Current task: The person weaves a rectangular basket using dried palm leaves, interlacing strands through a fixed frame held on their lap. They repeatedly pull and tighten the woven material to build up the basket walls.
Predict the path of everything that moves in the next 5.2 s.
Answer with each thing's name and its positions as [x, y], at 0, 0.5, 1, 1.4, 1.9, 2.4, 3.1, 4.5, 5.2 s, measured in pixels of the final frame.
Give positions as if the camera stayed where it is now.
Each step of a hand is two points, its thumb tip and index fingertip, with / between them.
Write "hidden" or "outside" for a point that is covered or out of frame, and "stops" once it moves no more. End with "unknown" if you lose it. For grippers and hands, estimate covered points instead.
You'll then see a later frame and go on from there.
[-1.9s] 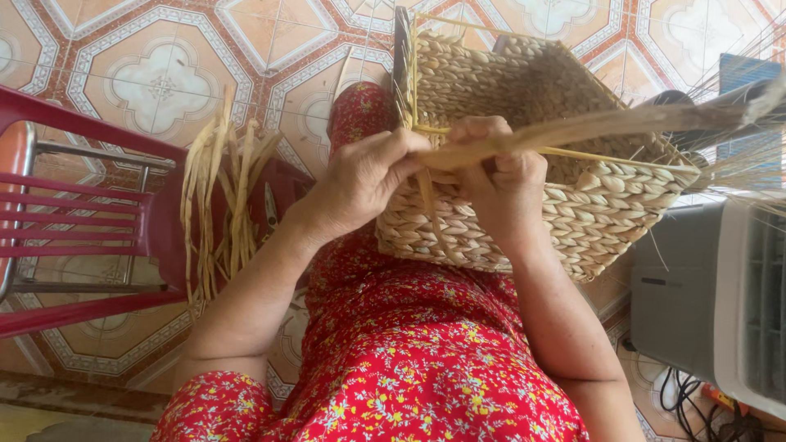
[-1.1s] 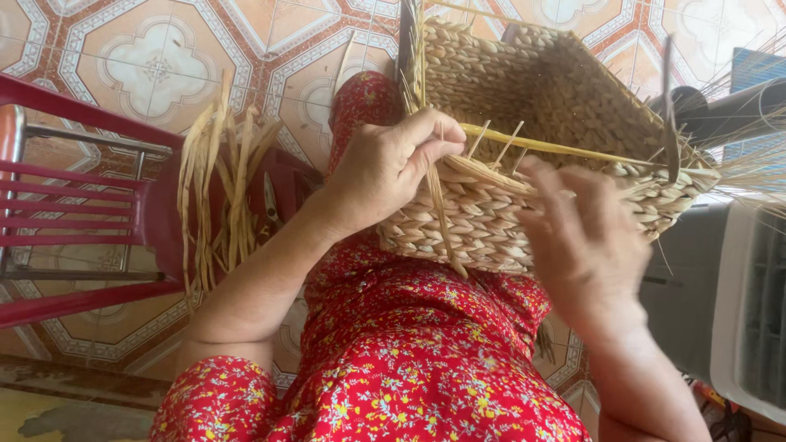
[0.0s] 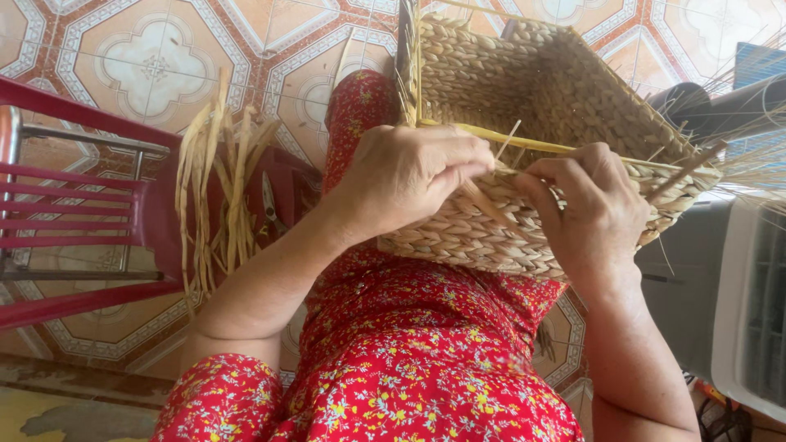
dried palm leaf strand: [657, 194] [462, 204] [462, 204] [462, 204] [462, 204] [462, 204] [489, 229] [501, 205] [493, 218]
long wide dried palm leaf strand: hidden hidden [178, 160] [120, 160] [509, 233] [697, 352] [605, 249] [511, 170] [572, 226]
left hand: [478, 163]/[483, 160] [332, 124]/[345, 118] [169, 175]/[155, 170] [128, 176]/[134, 173] [384, 300]/[383, 294] [436, 220]/[442, 206] [459, 181]/[453, 182] [486, 169]/[489, 171] [480, 179]/[480, 179]
right hand: [522, 179]/[539, 177] [569, 250]/[570, 239] [592, 279]/[586, 262] [623, 254]/[611, 244] [519, 246]/[497, 212] [725, 293]/[718, 284] [502, 190]/[507, 178] [532, 175]/[537, 176] [515, 199]/[523, 173]

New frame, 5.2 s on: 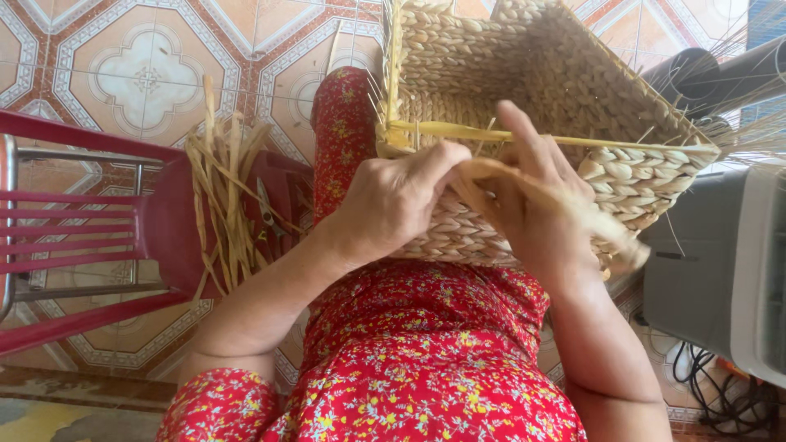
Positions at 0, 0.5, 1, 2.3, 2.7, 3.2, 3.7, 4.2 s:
rectangular woven basket: [531, 135] [526, 133] [527, 127] [533, 138] [524, 145] [516, 148] [511, 140] [514, 139]
dried palm leaf strand: [473, 196] [471, 259] [540, 231] [540, 231] [540, 231] [540, 231] [530, 247] [529, 230]
long wide dried palm leaf strand: [559, 199] [542, 173] [520, 172] [334, 187] [355, 176] [533, 123] [647, 127] [534, 132]
left hand: [460, 157]/[460, 157] [482, 155]/[481, 157] [455, 153]/[457, 134] [488, 185]/[480, 177] [498, 163]/[485, 169] [497, 186]/[493, 166] [515, 165]/[511, 140] [440, 152]/[447, 169]
right hand: [500, 176]/[504, 147] [517, 192]/[547, 164] [486, 218]/[519, 176] [510, 169]/[493, 146] [485, 129]/[469, 119] [554, 139]/[528, 113] [667, 96]/[652, 85] [601, 181]/[614, 154]

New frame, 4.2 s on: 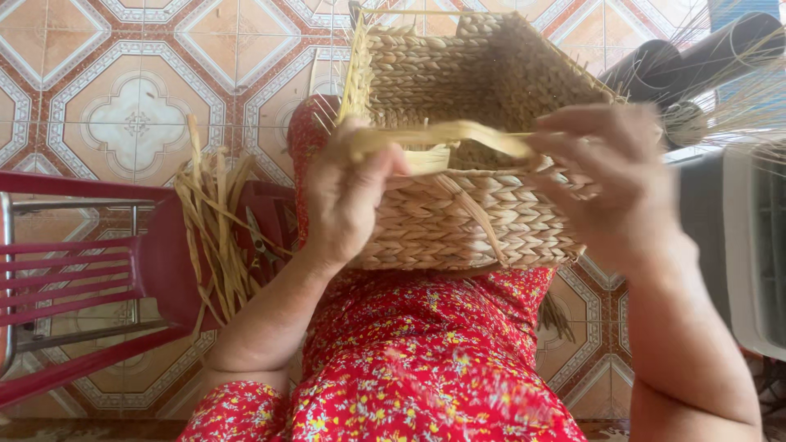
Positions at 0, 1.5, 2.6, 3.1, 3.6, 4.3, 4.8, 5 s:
dried palm leaf strand: [483, 223] [530, 241] [517, 176] [507, 175] [475, 179] [425, 186] [403, 253] [362, 273]
long wide dried palm leaf strand: [454, 130] [323, 320] [321, 323] [352, 354] [352, 354] [352, 354] [315, 325] [282, 160]
left hand: [390, 159]/[402, 174] [442, 211]/[430, 172] [423, 155]/[415, 143] [437, 163]/[429, 149] [439, 167]/[420, 167] [366, 230]/[375, 218] [396, 269]/[390, 248] [396, 169]/[394, 166]
right hand: [552, 171]/[559, 145] [454, 138]/[464, 135] [441, 124]/[431, 98] [409, 106]/[417, 123] [508, 89]/[508, 99] [514, 112]/[513, 112] [438, 167]/[435, 149] [443, 152]/[444, 138]

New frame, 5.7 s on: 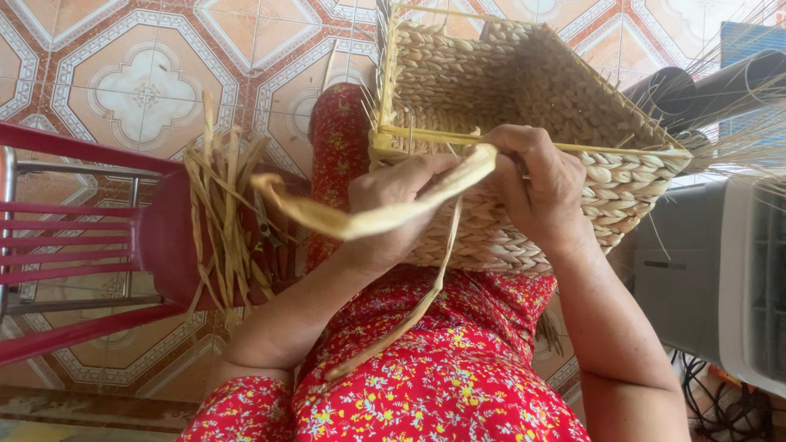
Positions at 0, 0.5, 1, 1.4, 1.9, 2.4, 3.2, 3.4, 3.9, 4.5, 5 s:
rectangular woven basket: [513, 147] [511, 151] [515, 148] [511, 148] [509, 146] [511, 142] [499, 137] [499, 137] [500, 140] [506, 138] [513, 142]
dried palm leaf strand: [432, 292] [442, 286] [429, 242] [423, 258] [457, 192] [328, 93] [329, 140] [380, 158] [396, 159] [416, 160] [404, 182]
long wide dried palm leaf strand: [375, 221] [375, 221] [425, 165] [408, 177] [363, 159] [360, 154] [399, 191] [376, 191] [394, 143] [303, 130] [391, 162]
left hand: [463, 165]/[460, 155] [482, 206]/[467, 166] [438, 194]/[416, 146] [405, 177]/[394, 179] [441, 198]/[429, 193] [434, 222]/[401, 185] [382, 176]/[364, 179] [351, 155]/[346, 131] [387, 185]/[377, 167] [436, 179]/[434, 176] [381, 168]/[366, 156]
right hand: [496, 148]/[498, 142] [490, 147]/[491, 138] [469, 151]/[459, 137] [472, 147]/[482, 149] [516, 142]/[508, 143] [457, 149]/[464, 140] [455, 150]/[459, 151] [455, 139]/[460, 134] [425, 156]/[429, 138] [447, 138]/[450, 130] [431, 147]/[437, 143]

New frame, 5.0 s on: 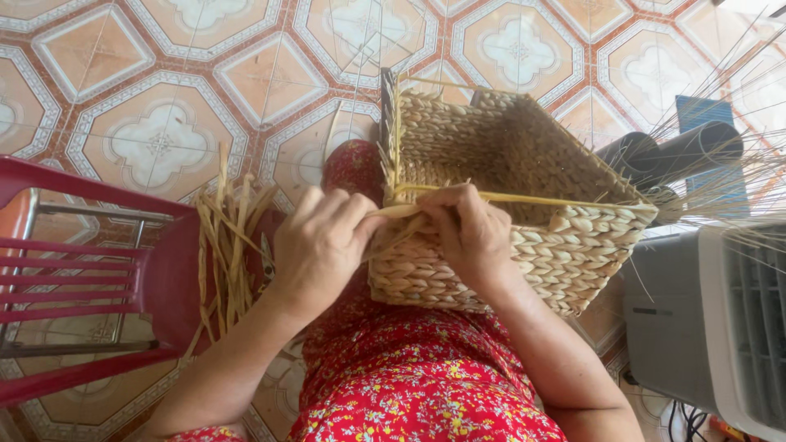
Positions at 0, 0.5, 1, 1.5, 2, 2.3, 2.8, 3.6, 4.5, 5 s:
rectangular woven basket: [504, 199] [487, 187] [480, 194] [486, 191] [490, 197] [490, 193] [478, 187] [470, 189] [481, 198] [519, 203]
dried palm leaf strand: [405, 231] [389, 220] [345, 137] [369, 135] [423, 171] [421, 225] [406, 195] [322, 222] [367, 212] [434, 224]
long wide dried palm leaf strand: [393, 212] [342, 186] [389, 202] [360, 254] [354, 257] [358, 254] [358, 254] [358, 254] [393, 223] [524, 244]
left hand: [384, 217]/[371, 207] [386, 233]/[375, 218] [404, 220]/[380, 200] [387, 192]/[393, 192] [397, 196]/[404, 195] [395, 190]/[400, 191] [359, 180]/[369, 186] [246, 241]/[257, 253] [384, 212]/[380, 210] [371, 189]/[387, 189]
right hand: [430, 201]/[436, 198] [442, 207]/[439, 195] [423, 195]/[427, 183] [428, 216]/[408, 189] [421, 214]/[407, 192] [512, 196]/[494, 197] [561, 206]/[550, 211] [437, 201]/[432, 155] [408, 210]/[390, 172] [485, 196]/[487, 196]

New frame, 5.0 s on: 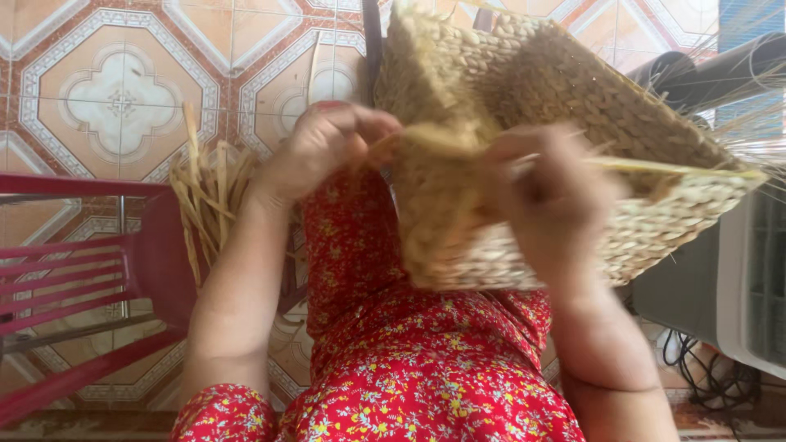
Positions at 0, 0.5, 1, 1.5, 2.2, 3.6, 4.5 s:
rectangular woven basket: [553, 153] [536, 173] [468, 119] [447, 114] [452, 104] [456, 99] [447, 102]
dried palm leaf strand: [443, 172] [520, 182] [594, 191] [536, 173] [543, 185] [612, 66] [576, 133]
long wide dried palm leaf strand: [550, 196] [686, 210] [686, 210] [596, 131] [539, 102] [617, 86] [592, 112]
left hand: [365, 138]/[385, 135] [302, 58]/[299, 54] [307, 130]/[300, 114] [396, 93]/[396, 90] [618, 131]/[631, 109] [611, 87]/[605, 69] [571, 116]/[558, 117]
right hand: [508, 145]/[511, 147] outside [656, 132]/[657, 124] [616, 120]/[629, 112] [619, 101]/[622, 95] [612, 84]/[623, 82] [596, 113]/[603, 110]

